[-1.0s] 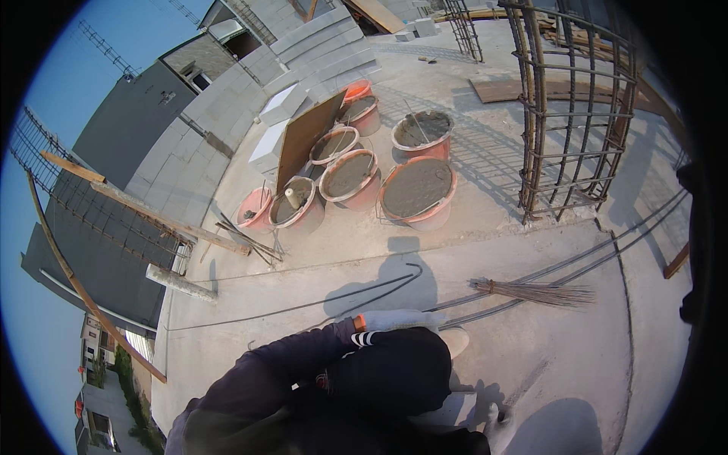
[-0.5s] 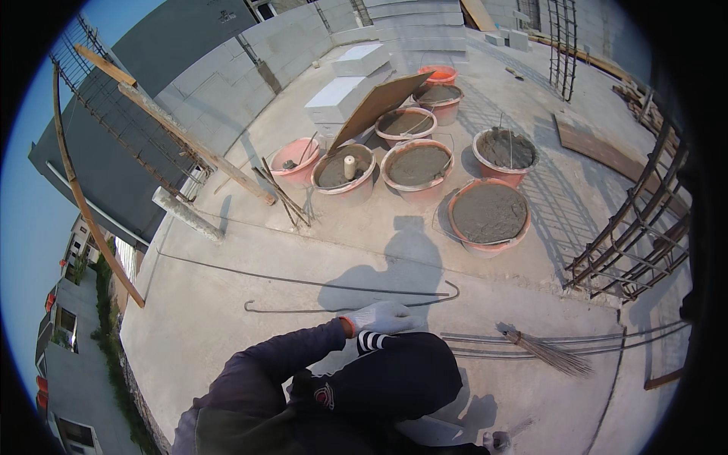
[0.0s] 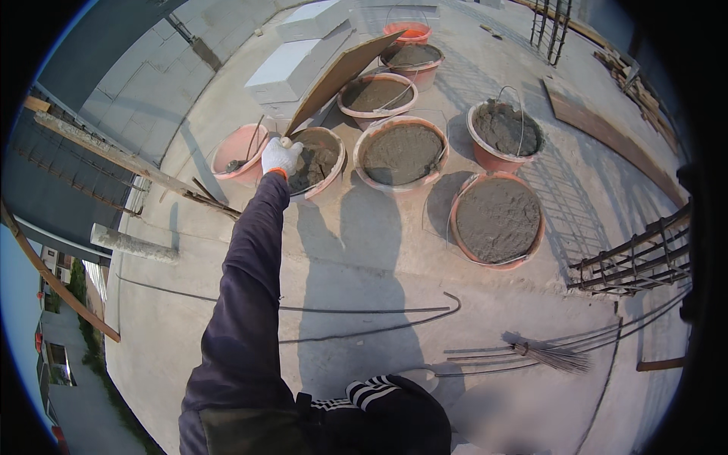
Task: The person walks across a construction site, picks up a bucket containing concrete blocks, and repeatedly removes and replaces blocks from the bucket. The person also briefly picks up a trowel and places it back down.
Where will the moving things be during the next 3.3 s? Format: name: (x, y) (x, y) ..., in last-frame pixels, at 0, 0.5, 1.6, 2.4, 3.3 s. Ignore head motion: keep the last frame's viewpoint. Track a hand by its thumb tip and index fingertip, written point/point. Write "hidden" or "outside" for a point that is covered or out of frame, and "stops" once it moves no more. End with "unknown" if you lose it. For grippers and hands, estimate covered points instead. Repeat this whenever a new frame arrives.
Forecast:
wooden-handled trowel: (290, 152) (268, 157) outside outside outside
small light gray concrete block: (447, 446) (447, 446) (447, 446) (447, 446) (538, 406)
left hand: (301, 145)/(287, 148) (226, 156)/(230, 158) (468, 424)/(464, 414) (449, 437)/(461, 411) (517, 410)/(538, 388)
right hand: (503, 429)/(510, 431) (500, 430)/(505, 432) outside outside outside

